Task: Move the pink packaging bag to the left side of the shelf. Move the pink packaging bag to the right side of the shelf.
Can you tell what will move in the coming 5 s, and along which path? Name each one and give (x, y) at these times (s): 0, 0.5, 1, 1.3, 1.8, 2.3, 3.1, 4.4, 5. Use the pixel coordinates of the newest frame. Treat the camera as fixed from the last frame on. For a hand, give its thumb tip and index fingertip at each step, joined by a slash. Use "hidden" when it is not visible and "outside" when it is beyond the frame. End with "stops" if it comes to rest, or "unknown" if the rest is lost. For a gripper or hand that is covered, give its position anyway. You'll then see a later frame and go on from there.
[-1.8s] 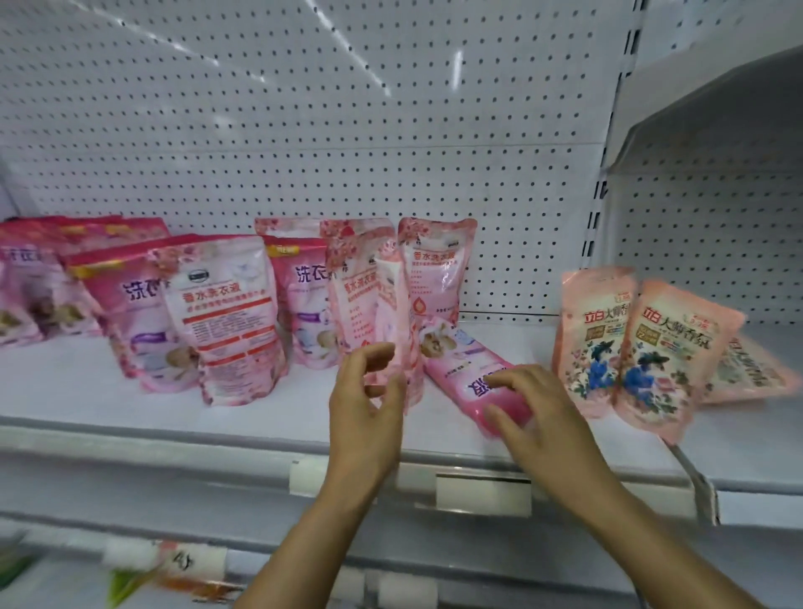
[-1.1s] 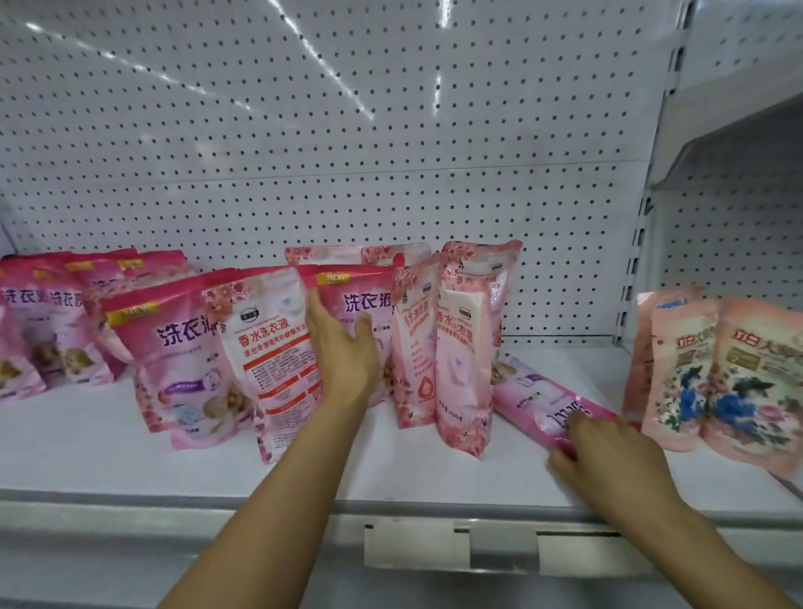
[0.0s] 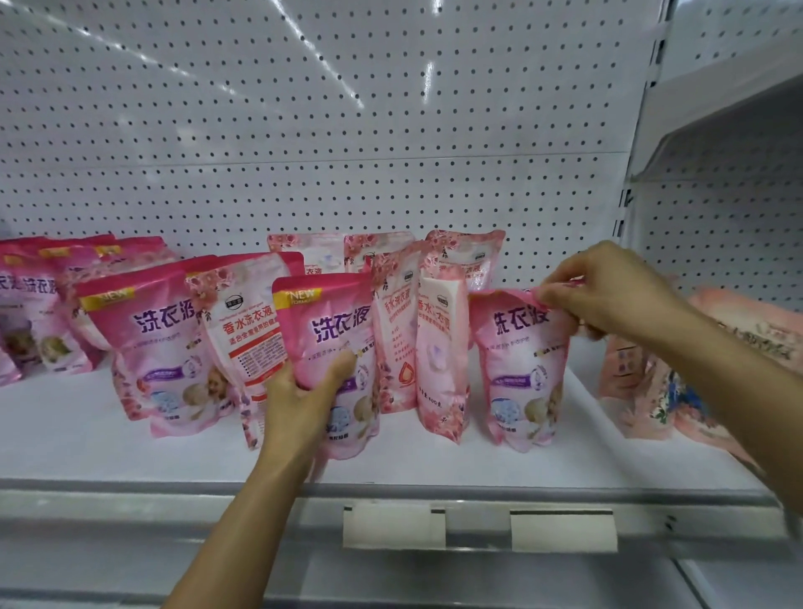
hot pink baby detergent pouch: (523, 368) (533, 372) (556, 371) (535, 371) (473, 432) (74, 500) (53, 326) outside (27, 324)
hot pink baby detergent pouch: (330, 364) (330, 357) (329, 355) (321, 356) (251, 464) outside outside outside outside
left hand: (348, 355)/(344, 357) (337, 351)/(345, 350) (360, 382)/(330, 349) (347, 371)/(321, 353) (283, 481)/(260, 442) outside outside outside outside
right hand: (533, 294)/(542, 302) (574, 326)/(571, 318) (521, 415)/(543, 376) (521, 387)/(544, 355) (462, 470)/(481, 410) (7, 544)/(90, 463) (24, 339)/(37, 322) outside outside/(40, 333)

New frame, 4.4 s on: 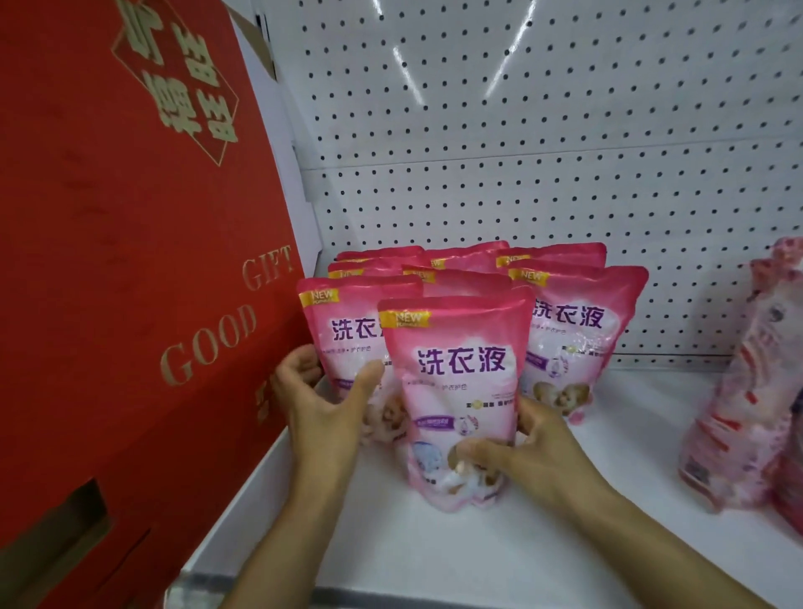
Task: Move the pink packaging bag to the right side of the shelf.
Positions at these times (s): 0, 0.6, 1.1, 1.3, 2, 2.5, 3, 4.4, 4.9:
hot pink baby detergent pouch: (459, 396) (462, 362) (468, 362) stops
hot pink baby detergent pouch: (358, 358) (360, 361) (360, 364) (361, 371) (422, 376) stops
hot pink baby detergent pouch: outside outside outside outside outside outside outside (359, 399) (357, 395)
hot pink baby detergent pouch: outside outside outside outside outside outside outside (579, 385) (571, 386)
pale pink floral detergent pouch: (747, 389) (747, 389) (747, 389) (747, 389) (752, 380) (742, 313) (764, 371) stops
left hand: (382, 365)/(319, 345) (366, 395)/(352, 355) (377, 402)/(332, 345) (401, 435)/(343, 376) outside/(732, 393) (770, 411)/(763, 384) outside (357, 417)/(346, 384) (697, 503)/(693, 476)
right hand: (460, 462)/(464, 413) (447, 415)/(474, 373) (457, 424)/(485, 369) (526, 457)/(531, 407) outside outside outside (561, 406)/(576, 374) outside

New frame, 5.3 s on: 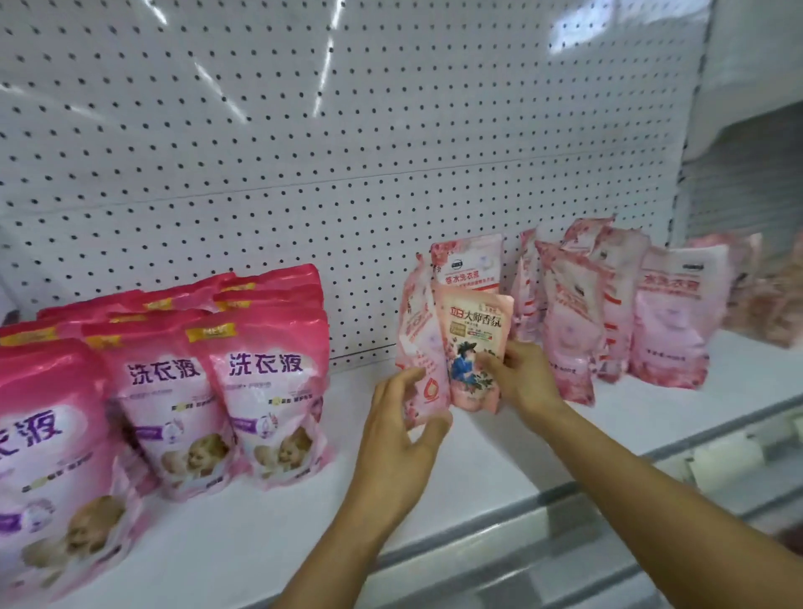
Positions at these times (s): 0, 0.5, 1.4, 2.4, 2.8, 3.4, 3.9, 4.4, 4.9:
pale pink floral detergent pouch: (572, 324) (572, 324) (572, 324) (572, 324) (572, 324) (571, 304) (646, 287) (640, 305) (640, 305)
pale pink floral detergent pouch: (678, 316) (678, 316) (678, 316) (678, 316) (678, 316) (648, 318) (702, 297) (691, 326) (691, 326)
pale pink floral detergent pouch: (469, 266) (469, 266) (469, 266) (469, 266) (469, 266) (469, 266) (469, 266) (469, 266) (479, 315)
small peach illustrated pouch: (474, 349) (739, 402) outside outside outside hidden hidden hidden hidden
left hand: (445, 411)/(430, 368) (680, 447)/(687, 418) outside/(743, 290) outside/(790, 292) outside (623, 345)/(577, 306) (672, 327)/(632, 279) (495, 234)/(481, 205) (455, 244)/(452, 236)
right hand: (481, 356)/(477, 353) (761, 412)/(742, 394) outside outside outside (658, 339)/(659, 283) (690, 299)/(702, 245) (561, 212)/(530, 198) (524, 244)/(536, 237)

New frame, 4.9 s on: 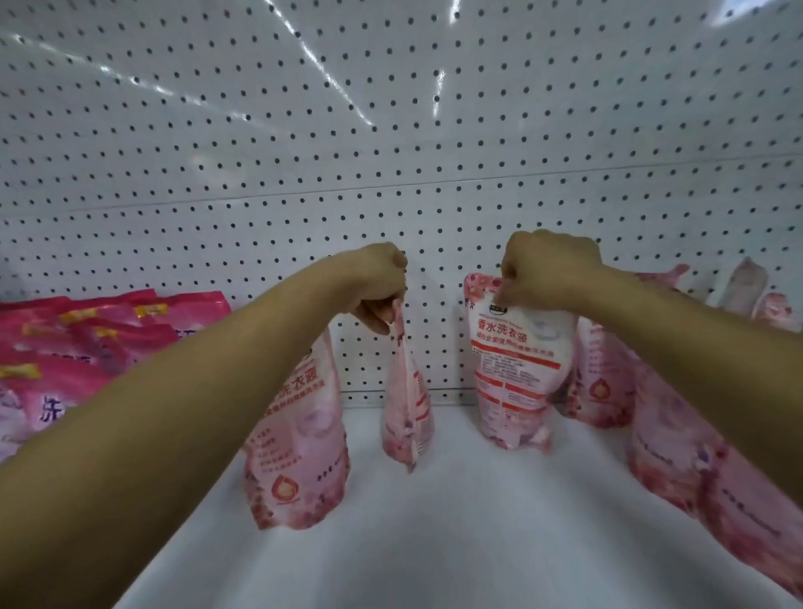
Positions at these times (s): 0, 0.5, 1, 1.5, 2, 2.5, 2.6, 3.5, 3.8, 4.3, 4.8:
pale pink floral detergent pouch: (605, 370) (605, 370) (605, 370) (605, 370) (605, 370) (605, 370) (605, 370) (625, 362) (587, 375) (461, 425) (460, 425)
pale pink floral detergent pouch: (296, 433) (296, 433) (296, 433) (296, 433) (296, 433) (296, 433) (296, 433) (387, 382) (385, 384) (380, 364) (380, 384)
pale pink floral detergent pouch: (406, 389) (405, 364) (390, 351) (390, 352) (396, 353) (387, 282) stops
pale pink floral detergent pouch: (517, 362) (523, 366) (518, 357) (468, 359) (480, 351) (491, 283) stops
left hand: (389, 289)/(402, 275) (409, 302)/(391, 298) (400, 291)/(382, 288) (402, 299)/(394, 271) (395, 275)/(384, 284) (402, 305)/(393, 261) (339, 320)/(315, 270) (401, 416)/(394, 390) (393, 413)/(386, 389) (391, 421)/(384, 398) (403, 452)/(369, 402)
right hand: (496, 299)/(517, 291) (502, 300)/(517, 309) (503, 286)/(513, 294) (485, 283)/(478, 292) (478, 296)/(483, 285) (457, 336)/(443, 307) (444, 373)/(428, 351) (607, 276)/(591, 261) (577, 280)/(567, 281) (469, 295)/(456, 307) (451, 332)/(501, 230)

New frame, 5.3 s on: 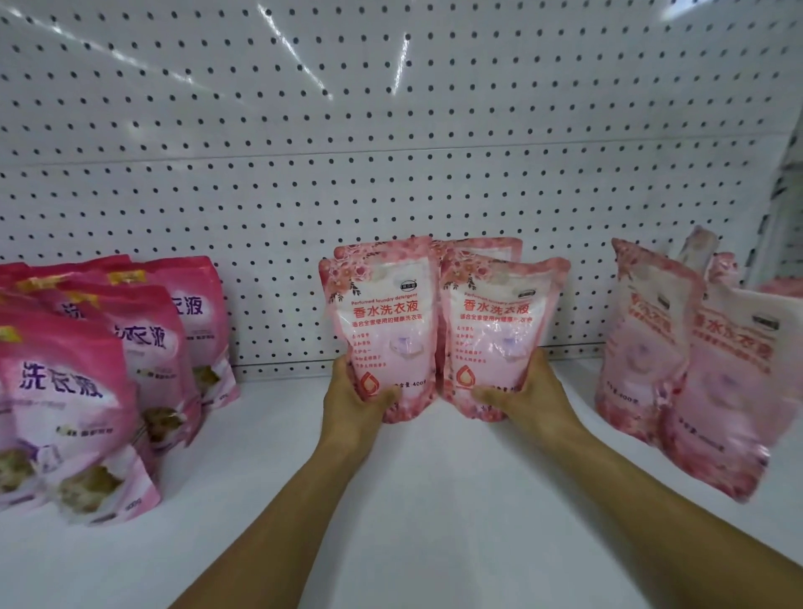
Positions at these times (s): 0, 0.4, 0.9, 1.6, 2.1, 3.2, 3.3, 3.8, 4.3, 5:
pale pink floral detergent pouch: (646, 342) (646, 342) (699, 347) (729, 386) (563, 415) (396, 370) (394, 370) (393, 368) (395, 369) (353, 334)
pale pink floral detergent pouch: (734, 387) (734, 387) (734, 387) outside (745, 389) (536, 354) stops
pale pink floral detergent pouch: (698, 251) (698, 251) (698, 251) (698, 251) (698, 251) (683, 316) (685, 318) (690, 387) (569, 429) (449, 428)
left hand: (397, 391)/(367, 357) (384, 350)/(328, 316) (710, 375)/(660, 343) (751, 441)/(590, 348) (544, 442)/(524, 413) (393, 393)/(367, 372) (391, 393)/(367, 372) (393, 393)/(367, 373) (393, 395)/(366, 373) (386, 398)/(369, 371)
right hand: (469, 394)/(502, 348) (498, 393)/(531, 335) (747, 402)/(788, 365) outside (731, 448)/(729, 385) (683, 292)/(679, 301) (709, 299)/(686, 303) (713, 365)/(704, 396) (591, 501)/(596, 419) (487, 500)/(487, 443)

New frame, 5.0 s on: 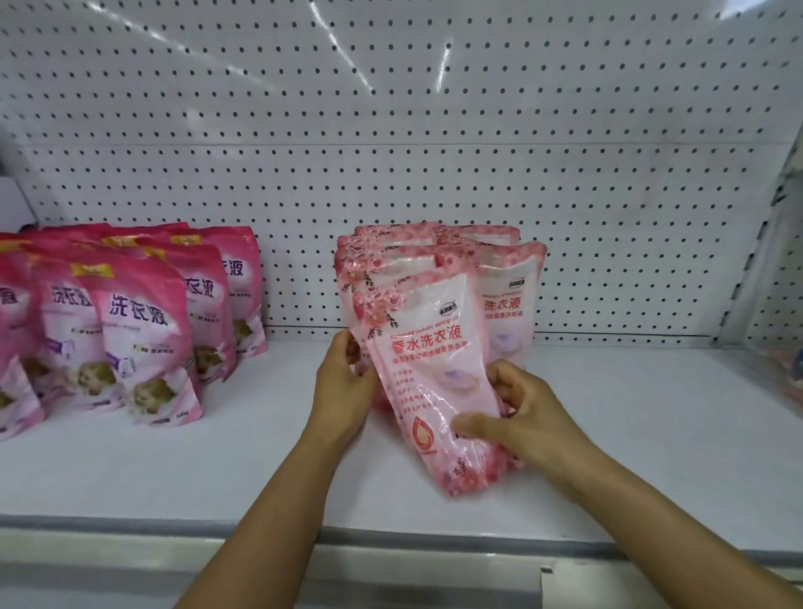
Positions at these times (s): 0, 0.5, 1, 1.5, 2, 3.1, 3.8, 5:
pale pink floral detergent pouch: (433, 377) (442, 354) (438, 349) (429, 348) stops
small peach illustrated pouch: outside outside outside outside outside (698, 341) (678, 305) (730, 284)
small peach illustrated pouch: outside outside outside outside outside (595, 324) (636, 292) (688, 297)
left hand: (385, 351)/(373, 329) (401, 329)/(401, 326) (393, 324)/(395, 316) (534, 366)/(545, 343) outside (605, 360)/(599, 337) (656, 291)/(644, 285) (679, 351)/(678, 344)
right hand: (454, 430)/(461, 390) (467, 386)/(479, 379) (447, 403)/(464, 362) (611, 395)/(607, 380) outside (712, 374)/(717, 351) (688, 351)/(695, 323) (793, 364)/(794, 350)

